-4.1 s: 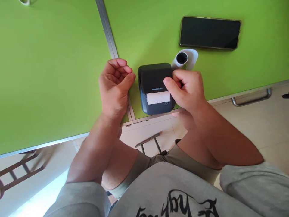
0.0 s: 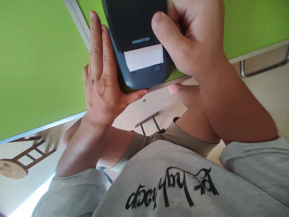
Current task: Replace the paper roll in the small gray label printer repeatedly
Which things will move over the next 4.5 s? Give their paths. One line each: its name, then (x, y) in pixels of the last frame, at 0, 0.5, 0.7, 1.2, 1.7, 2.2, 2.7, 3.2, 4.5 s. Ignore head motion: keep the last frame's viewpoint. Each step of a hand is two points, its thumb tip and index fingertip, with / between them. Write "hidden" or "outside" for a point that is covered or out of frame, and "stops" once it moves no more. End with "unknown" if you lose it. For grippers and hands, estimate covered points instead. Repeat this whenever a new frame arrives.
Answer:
small gray label printer: (139, 42) (139, 42) (138, 40) (138, 39) (138, 40) (138, 38) (139, 38) (137, 39) (139, 32)
left hand: (143, 102)/(102, 28) (146, 100)/(106, 26) (148, 100)/(108, 27) (149, 100)/(107, 27) (151, 96)/(108, 24) (148, 93)/(113, 27) (149, 94)/(115, 30) (148, 91)/(114, 29) (150, 91)/(108, 27)
right hand: outside/(180, 37) outside/(179, 35) outside/(180, 36) (147, 12)/(181, 36) (145, 15)/(180, 37) (146, 13)/(182, 37) (147, 13)/(185, 40) (149, 12)/(186, 39) unknown

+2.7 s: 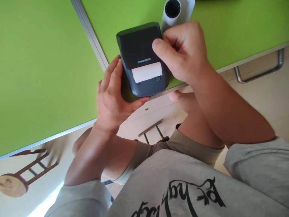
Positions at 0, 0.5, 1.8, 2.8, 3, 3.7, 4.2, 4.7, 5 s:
white paper roll with narrow core: (147, 72) (147, 72) (147, 72) (142, 45) hidden outside outside outside outside
white paper roll with wide black core: (173, 13) (173, 13) (173, 13) (173, 13) (173, 13) (173, 13) (174, 13) (173, 31) (175, 31)
right hand: (148, 44)/(177, 59) (150, 44)/(178, 58) (146, 10)/(173, 20) (154, 50)/(138, 30) unknown

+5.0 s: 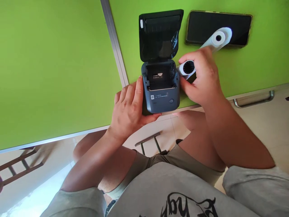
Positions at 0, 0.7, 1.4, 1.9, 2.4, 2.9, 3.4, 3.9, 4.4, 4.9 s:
white paper roll with wide black core: (187, 69) (162, 68) (158, 78) (159, 86) (164, 88) (164, 96) stops
left hand: (164, 116)/(141, 78) (162, 116)/(143, 80) (159, 114)/(145, 80) (157, 113)/(160, 90) (156, 112)/(161, 92) (158, 113)/(154, 84) (162, 115)/(145, 80) (158, 115)/(142, 81) (112, 55)/(116, 64) (116, 65)/(130, 57)
right hand: (175, 77)/(177, 64) (159, 75)/(167, 64) (166, 79)/(170, 81) (172, 102)/(171, 102) (204, 56)/(194, 27) (167, 82)/(164, 59) (163, 88)/(156, 58) (161, 86)/(156, 55) (176, 71)/(170, 56) (169, 75)/(167, 56)

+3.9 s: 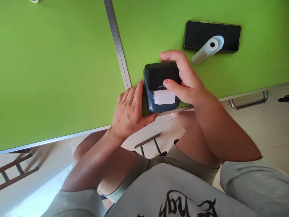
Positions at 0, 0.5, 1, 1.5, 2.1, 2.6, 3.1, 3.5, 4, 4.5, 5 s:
white paper roll with wide black core: (164, 97) (164, 97) (164, 97) (164, 97) (164, 97) (164, 97) (164, 97) (164, 97) (164, 97) (164, 97) (162, 85)
left hand: (159, 114)/(144, 82) (118, 58)/(121, 66) (121, 67)/(133, 60) (104, 46)/(121, 78) (161, 116)/(141, 76) (166, 118)/(142, 82) (169, 114)/(145, 75) (168, 115)/(143, 74) (170, 111)/(143, 79) stops
right hand: (162, 86)/(157, 59) (176, 73)/(170, 60) (170, 76)/(168, 60) (168, 79)/(166, 61) (170, 73)/(166, 60) (178, 60)/(170, 63) (180, 60)/(170, 63) (181, 61)/(168, 61) unknown

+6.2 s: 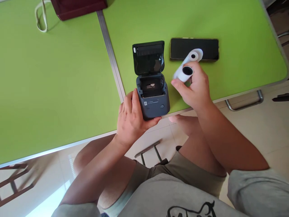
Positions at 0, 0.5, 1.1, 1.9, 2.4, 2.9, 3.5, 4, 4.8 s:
white paper roll with narrow core: (192, 58) (192, 58) (191, 60) (148, 86) (147, 91) (153, 96) (155, 101) stops
white paper roll with wide black core: (184, 74) (173, 73) stops
left hand: (163, 118)/(136, 89) (163, 117)/(136, 88) (162, 117)/(136, 88) (163, 117)/(137, 89) (158, 115)/(148, 99) (159, 116)/(149, 102) (159, 116)/(147, 94) (158, 115)/(145, 92) (155, 119)/(137, 88)
right hand: (171, 80)/(176, 74) (199, 65)/(202, 53) (182, 67)/(196, 47) (156, 82)/(155, 90) (151, 103)/(154, 107) (174, 76)/(176, 43) (155, 88)/(173, 102) (154, 91)/(170, 105) (166, 90)/(174, 105)

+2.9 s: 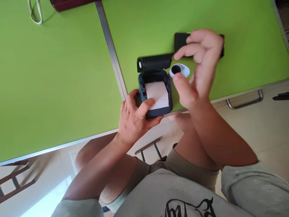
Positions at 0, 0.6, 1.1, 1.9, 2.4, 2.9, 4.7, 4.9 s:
white paper roll with narrow core: (156, 94) (158, 100) (158, 100) (158, 100) (158, 100) (158, 100) (227, 61) (212, 65)
left hand: (161, 114)/(151, 100) (161, 115)/(150, 92) (160, 114)/(147, 90) (157, 118)/(139, 86) stops
right hand: (180, 73)/(184, 38) (158, 86)/(176, 101) (157, 89)/(172, 103) (169, 88)/(177, 104) (162, 96)/(179, 103) (164, 94)/(181, 94) (211, 63)/(224, 58) (194, 69)/(205, 66)

